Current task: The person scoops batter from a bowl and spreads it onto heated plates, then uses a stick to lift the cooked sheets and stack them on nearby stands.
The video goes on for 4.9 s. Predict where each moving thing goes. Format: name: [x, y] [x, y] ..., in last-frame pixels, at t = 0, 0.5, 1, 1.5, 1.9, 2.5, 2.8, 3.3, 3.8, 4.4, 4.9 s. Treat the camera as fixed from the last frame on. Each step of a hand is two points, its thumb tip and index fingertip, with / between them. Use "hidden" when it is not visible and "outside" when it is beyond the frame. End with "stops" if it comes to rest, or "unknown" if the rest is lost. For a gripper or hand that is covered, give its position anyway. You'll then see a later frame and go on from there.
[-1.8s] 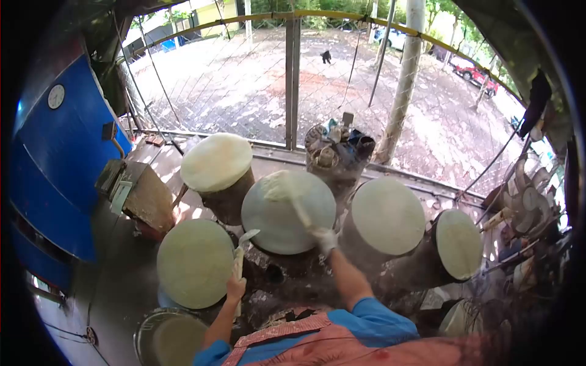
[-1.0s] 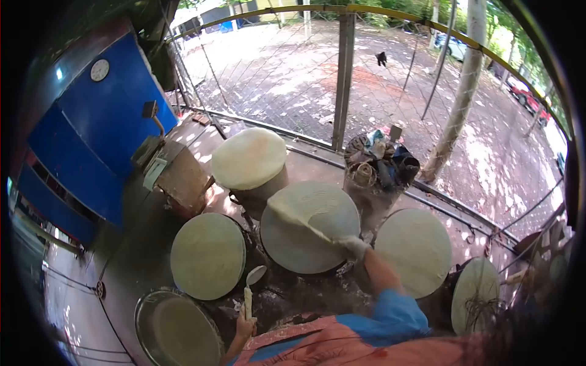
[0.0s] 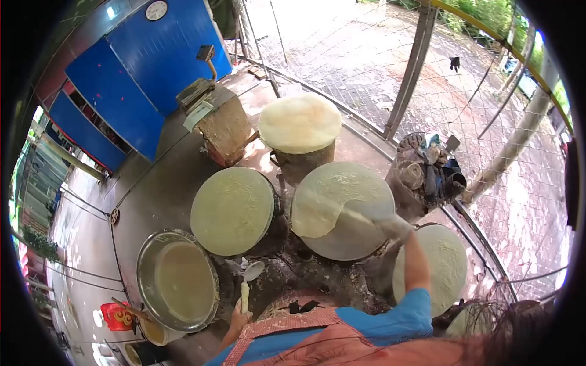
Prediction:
metal ladle with pale handle: [245, 289] [228, 295] [207, 299] [213, 293] [232, 292] [253, 292] [248, 288] [233, 274] [270, 237] [280, 257] [307, 332]
long flat wooden spreader stick: [346, 211] [380, 286] [331, 273] [332, 263] [336, 259] [383, 224] [357, 228] [369, 238] [356, 234] [328, 256] [357, 340]
left hand: [250, 313]/[242, 295] [225, 312]/[222, 294] [203, 319]/[204, 300] [209, 316]/[209, 298] [226, 315]/[227, 297] [253, 313]/[251, 296] [248, 305]/[248, 290] [229, 286]/[230, 286] [272, 244]/[264, 247] [285, 262]/[276, 270] [300, 332]/[287, 336]
right hand: [376, 226]/[372, 225] [371, 300]/[372, 295] [317, 303]/[323, 302] [315, 287]/[320, 287] [330, 276]/[337, 276] [378, 255]/[380, 255] [353, 253]/[356, 248] [363, 267]/[365, 264] [365, 271]/[368, 274] [326, 305]/[331, 304] outside

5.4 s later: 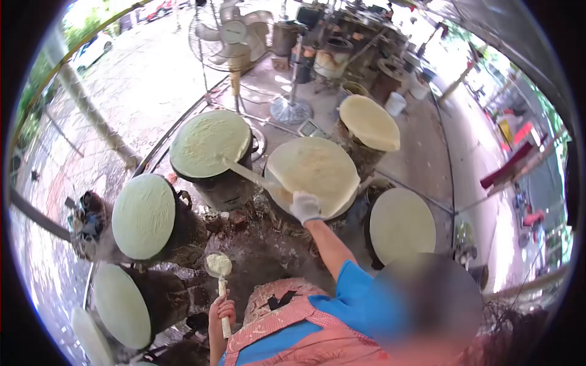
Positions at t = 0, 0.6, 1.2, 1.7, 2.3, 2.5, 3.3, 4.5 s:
metal ladle with pale handle: [222, 288] [240, 255] [235, 268] [230, 279] [204, 256] [189, 193] [164, 164] [128, 186]
long flat wooden spreader stick: [260, 180] [358, 38] [408, 138] [344, 143] [233, 179] [235, 166] [200, 151] [191, 155]
thin round pancake sheet: [312, 176] [357, 108] [368, 125] stops
left hand: [221, 296]/[227, 291] [240, 261]/[243, 260] unknown
right hand: [294, 200]/[298, 196] [383, 80]/[384, 80] [390, 143]/[391, 148] [348, 161]/[353, 161] [266, 203]/[261, 193] [255, 190]/[253, 182] [204, 175]/[210, 177] [199, 179]/[206, 178]

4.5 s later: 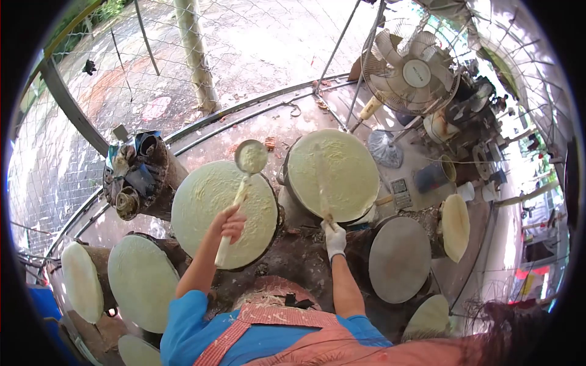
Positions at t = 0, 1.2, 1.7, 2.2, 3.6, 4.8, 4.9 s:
metal ladle with pale handle: [240, 197] outside outside hidden [406, 255] [360, 267] [352, 267]
long flat wooden spreader stick: [323, 188] outside outside hidden [423, 291] [411, 271] [413, 265]
left hand: [237, 206]/[243, 204] outside outside unknown
right hand: [322, 223]/[326, 221] outside outside outside [410, 319]/[413, 316] [408, 290]/[407, 287] [411, 292]/[410, 288]

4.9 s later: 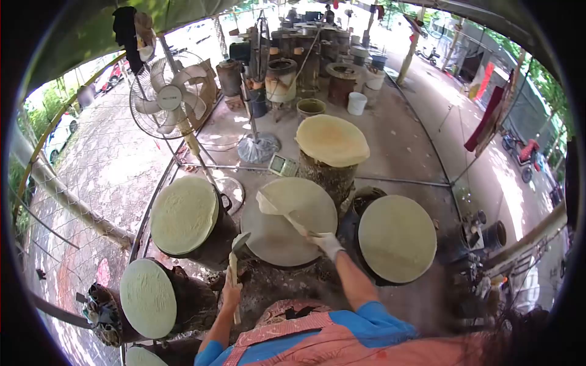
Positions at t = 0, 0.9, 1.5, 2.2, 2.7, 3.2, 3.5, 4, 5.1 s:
metal ladle with pale handle: [233, 267] [241, 306] [242, 322] [244, 340] [229, 345] [225, 356] [230, 353] [244, 337] hidden
long flat wooden spreader stick: [287, 216] [298, 203] [293, 232] [268, 225] [317, 267] [293, 277] [309, 257] [322, 261] [318, 223]
left hand: [238, 286]/[227, 267] [257, 318]/[246, 312] [260, 331]/[249, 326] [263, 347]/[251, 342] [240, 352]/[230, 343] outside/[227, 356] [239, 365]/[238, 365] [248, 351]/[246, 355] [233, 356]/[230, 359]
right hand: [314, 236]/[315, 233] [321, 213]/[318, 212] [323, 227]/[318, 228] [307, 215]/[304, 216] [340, 301]/[339, 295] [305, 297]/[307, 290] [312, 277]/[315, 271] [331, 280]/[335, 278] [332, 241]/[333, 239]

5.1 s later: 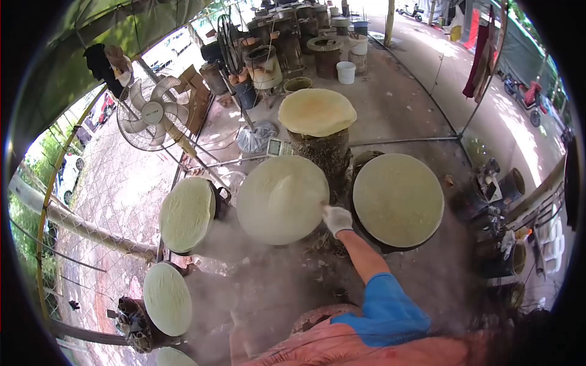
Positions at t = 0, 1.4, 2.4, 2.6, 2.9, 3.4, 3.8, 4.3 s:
metal ladle with pale handle: hidden [256, 344] outside outside outside [243, 355] [211, 339] [213, 329]
long flat wooden spreader stick: [307, 197] [231, 274] outside [242, 343] [257, 285] [188, 276] [178, 258] [153, 245]
left hand: [248, 342]/[246, 346] [269, 347]/[258, 341] outside outside outside [248, 356]/[250, 362] [217, 345]/[216, 344] [217, 334]/[218, 330]
right hand: [324, 212]/[325, 210] [279, 294]/[275, 287] outside [278, 343]/[280, 335] [298, 296]/[300, 287] [222, 273]/[223, 265] [192, 252]/[187, 242] [173, 226]/[172, 221]

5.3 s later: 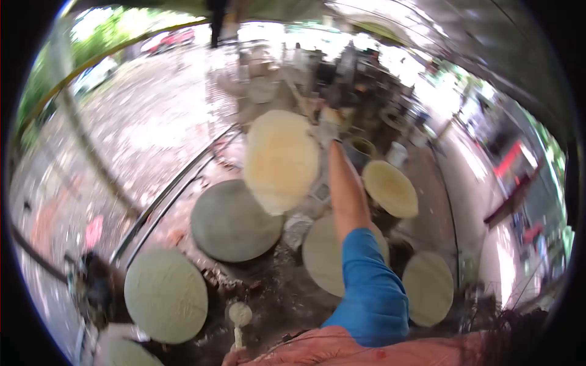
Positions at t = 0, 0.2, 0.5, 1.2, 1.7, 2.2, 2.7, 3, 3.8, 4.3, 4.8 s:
metal ladle with pale handle: [238, 335] [263, 320] [298, 302] [295, 320] outside outside outside hidden hidden [233, 345] [226, 216]
long flat wooden spreader stick: [299, 99] [359, 94] [436, 166] [412, 190] [286, 257] outside outside hidden hidden [276, 301] [267, 223]
thin round pancake sheet: [281, 161] [322, 159] [395, 175] [390, 190] stops
left hand: [247, 315]/[247, 310] [293, 292]/[291, 289] [325, 269]/[321, 268] [330, 272]/[326, 274] [286, 348]/[288, 347] outside outside unknown
right hand: [309, 131]/[314, 127] [362, 132]/[363, 133] [424, 178]/[423, 178] [403, 209]/[403, 213] [321, 273]/[322, 274] outside outside outside outside [332, 298]/[332, 289] [294, 250]/[295, 245]

